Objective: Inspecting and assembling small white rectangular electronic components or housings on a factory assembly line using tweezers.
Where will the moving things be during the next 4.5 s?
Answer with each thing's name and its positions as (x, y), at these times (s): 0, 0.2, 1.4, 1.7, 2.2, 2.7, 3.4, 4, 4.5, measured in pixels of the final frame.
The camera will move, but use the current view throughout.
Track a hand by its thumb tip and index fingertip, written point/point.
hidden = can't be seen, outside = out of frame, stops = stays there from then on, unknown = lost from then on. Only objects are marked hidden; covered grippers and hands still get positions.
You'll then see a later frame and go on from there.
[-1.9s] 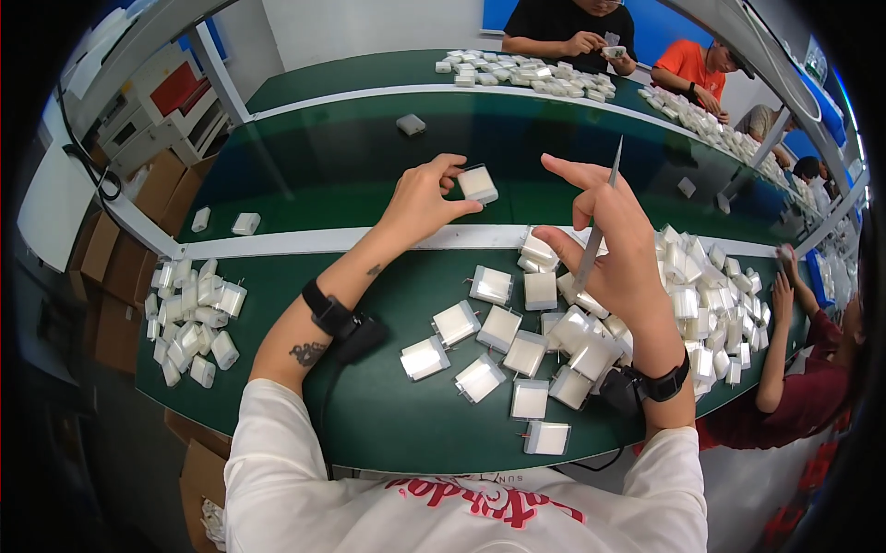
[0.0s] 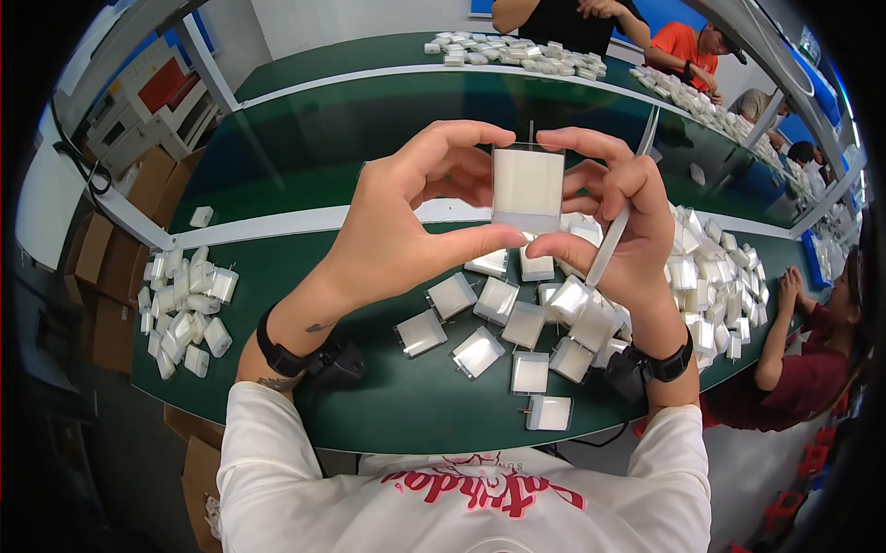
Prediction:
metal tweezers: (624, 205) (622, 209) (611, 215) (594, 208) (624, 200) (586, 192) (597, 184) (578, 195) (620, 170)
white rectangular housing: (527, 187) (528, 189) (527, 206) (518, 197) (526, 190) (480, 153) (466, 160) stops
left hand: (510, 244)/(504, 130) (514, 235)/(504, 138) (518, 249)/(515, 171) (502, 236)/(509, 166) (493, 222)/(498, 129) (486, 196)/(485, 112) (189, 483)/(180, 448) (214, 363)/(195, 309) (413, 187)/(364, 4)
right hand: (531, 244)/(602, 204) (528, 244)/(599, 207) (520, 249)/(589, 228) (514, 233)/(572, 211) (537, 240)/(608, 198) (519, 207)/(562, 188) (537, 180)/(574, 182) (524, 198)/(553, 199) (560, 163)/(588, 165)

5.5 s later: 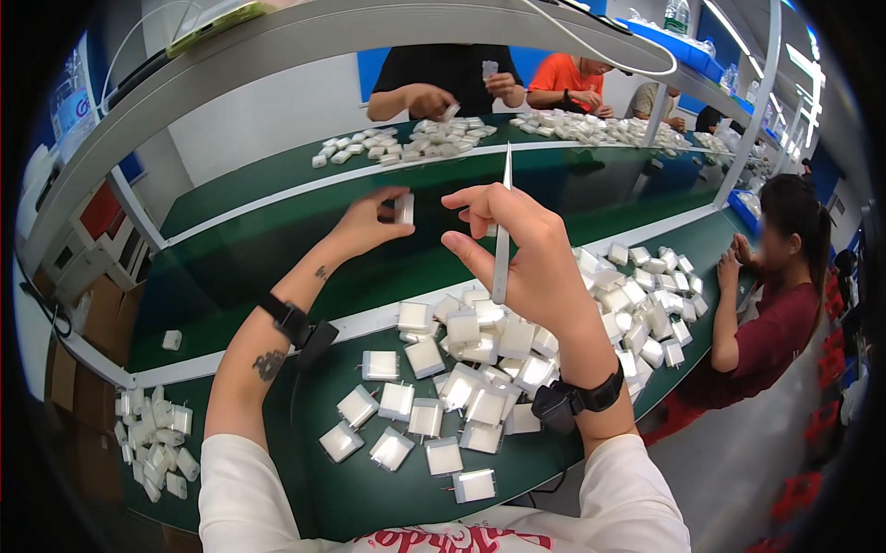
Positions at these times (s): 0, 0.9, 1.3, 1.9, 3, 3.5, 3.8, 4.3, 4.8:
metal tweezers: (504, 227) (440, 303) (440, 302) (429, 301) (453, 257) (438, 259) (419, 278) (431, 306) (435, 301)
white rectangular housing: (403, 210) (339, 329) (342, 328) (348, 319) (220, 301) stops
white rectangular housing: (463, 271) (463, 271) (463, 271) (463, 271) (463, 271) (387, 253) (348, 340) (286, 354) (283, 356)
left hand: (409, 236)/(405, 193) (349, 360)/(328, 298) (349, 357)/(330, 296) (359, 359)/(334, 276) (375, 276)/(375, 244) (378, 269)/(381, 234) (356, 340)/(337, 271) (349, 373)/(317, 307) (356, 367)/(309, 289)
right hand: (450, 243)/(470, 219) (374, 365)/(413, 327) (378, 371)/(420, 329) (367, 359)/(408, 307) (407, 287)/(436, 263) (400, 296)/(426, 269) (377, 350)/(407, 305) (374, 383)/(414, 334) (375, 364)/(415, 325)

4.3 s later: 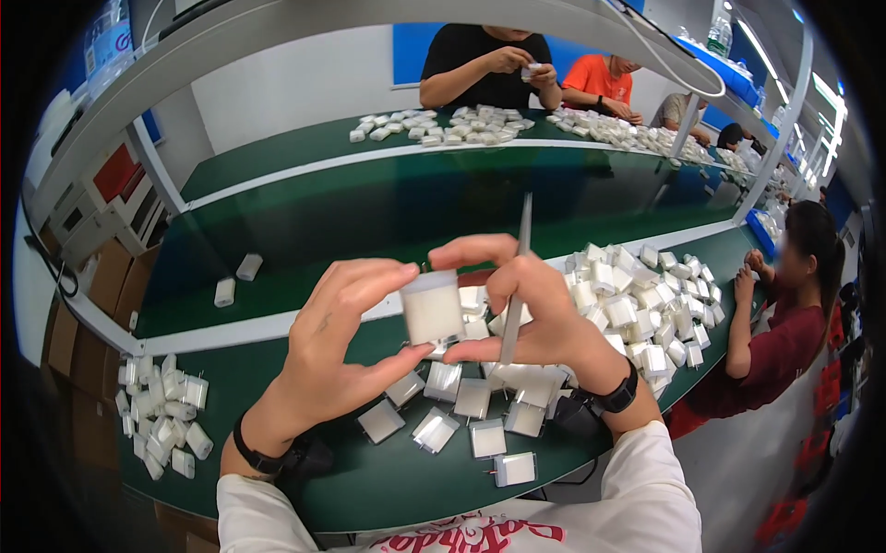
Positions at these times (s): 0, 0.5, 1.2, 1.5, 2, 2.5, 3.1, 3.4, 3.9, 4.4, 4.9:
metal tweezers: (519, 279) (523, 275) (515, 286) (519, 275) (517, 281) (502, 258) (482, 273) (485, 277) (486, 280) (487, 279) (482, 285)
white rectangular housing: (432, 310) (423, 309) (418, 309) (425, 295) (437, 300) (394, 233) (395, 282) stops
left hand: (418, 346)/(408, 271) (425, 340)/(404, 250) (405, 299)/(402, 258) (430, 336)/(414, 248) (437, 340)/(423, 262) (400, 282)/(371, 206) (431, 341)/(430, 315) (429, 335)/(424, 318) (432, 340)/(425, 323) (427, 340)/(430, 324) (412, 356)/(412, 348)
right hand: (450, 357)/(500, 307) (450, 337)/(502, 297) (444, 337)/(487, 303) (450, 319)/(496, 282) (440, 345)/(490, 294) (485, 270)/(485, 245) (463, 295)/(459, 267) (460, 312)/(456, 282) (455, 324)/(459, 288) (446, 337)/(456, 292) (443, 347)/(452, 307)

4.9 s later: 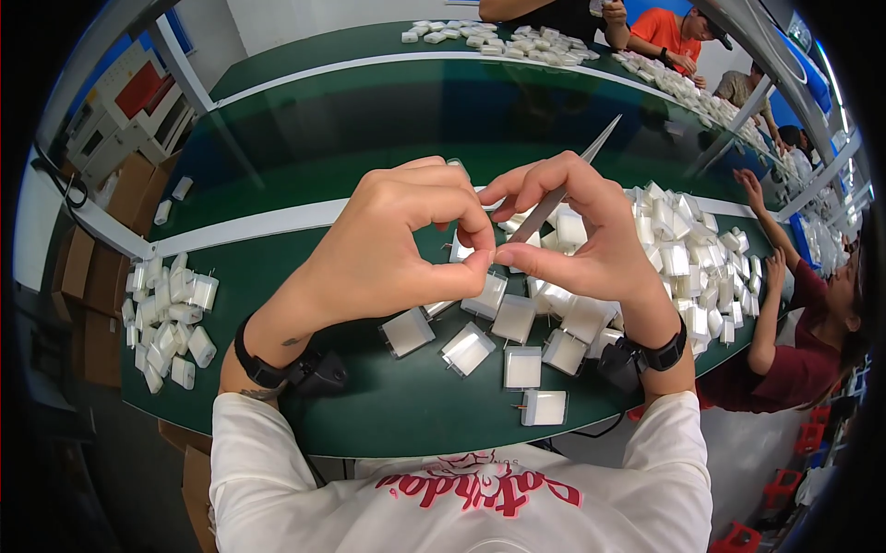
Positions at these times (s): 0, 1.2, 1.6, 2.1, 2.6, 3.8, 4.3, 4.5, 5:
left hand: (464, 258)/(466, 247) (464, 263)/(466, 251) (479, 243)/(474, 234) (473, 253)/(471, 245) (481, 242)/(472, 224) (476, 199)/(489, 189) (485, 213)/(499, 212) (488, 216)/(501, 217) (492, 223)/(506, 219)
right hand: (503, 251)/(521, 205) (496, 251)/(509, 202) (499, 240)/(519, 206) (495, 247)/(507, 209) (512, 209)/(513, 193) (529, 191)/(532, 159) (532, 204)/(535, 166) (533, 205)/(534, 171) (534, 211)/(539, 182)

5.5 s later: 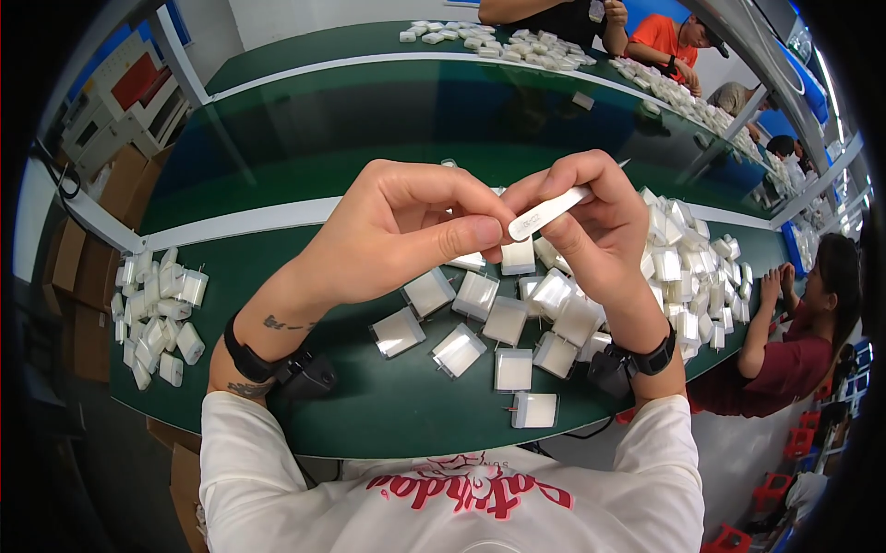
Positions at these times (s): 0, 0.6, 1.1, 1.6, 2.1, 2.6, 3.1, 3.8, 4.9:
metal tweezers: (568, 200) (607, 238) (565, 320) stops
left hand: (495, 230)/(512, 229) (389, 174)/(429, 305) (430, 314)/(453, 306) (446, 357)/(460, 314) (443, 349)/(465, 310) (448, 350)/(465, 310) (447, 348)/(465, 307) (445, 339)/(461, 302) (447, 339)/(461, 298)
right hand: (533, 232)/(544, 189) (691, 247)/(559, 237) (576, 358)/(562, 311) (551, 357)/(549, 314) (549, 368)/(551, 327) (542, 373)/(545, 333) (535, 364)/(541, 328) (522, 360)/(532, 327) (525, 348)/(533, 324)

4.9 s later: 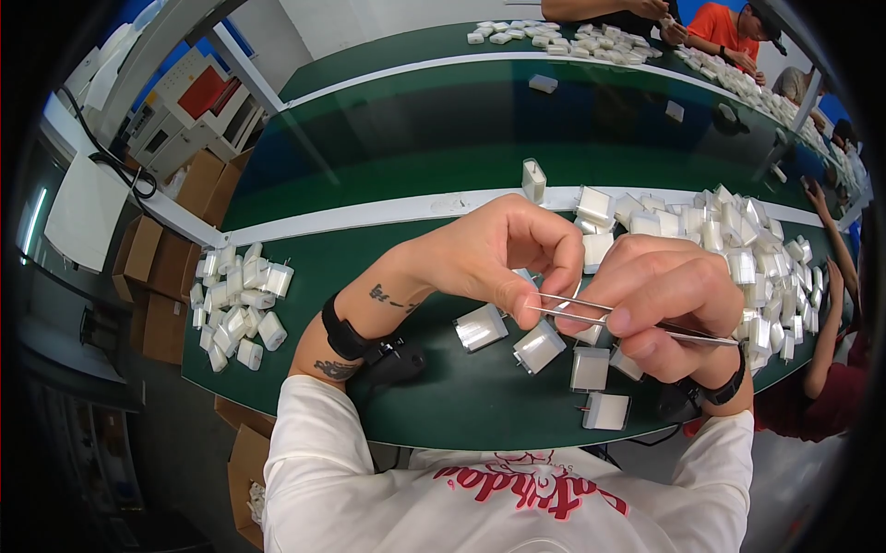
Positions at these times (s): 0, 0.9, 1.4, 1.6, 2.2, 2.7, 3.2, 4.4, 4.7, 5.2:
metal tweezers: (631, 321) (631, 325) (632, 322) (633, 320) (633, 322) (635, 324) (643, 315) (661, 166) (682, 178) (703, 227)
white rectangular housing: (543, 83) (543, 83) (543, 83) (543, 83) (543, 83) (543, 83) (543, 83) (568, 143) (586, 177) (583, 210)
left hand: (526, 330)/(541, 294) (527, 342)/(542, 297) (527, 341)/(542, 297) (524, 339)/(543, 295) (524, 338)/(543, 295) (524, 333)/(541, 293) (522, 331)/(554, 292) (536, 187)/(533, 82) (557, 239)/(550, 97) (558, 273)/(564, 170)
right hand: (598, 343)/(606, 319) (598, 349)/(608, 325) (596, 343)/(605, 321) (595, 338)/(605, 316) (594, 344)/(607, 321) (596, 345)/(609, 321) (616, 310)/(622, 302) (592, 203)/(633, 170) (589, 244)/(655, 204) (585, 282)/(669, 252)

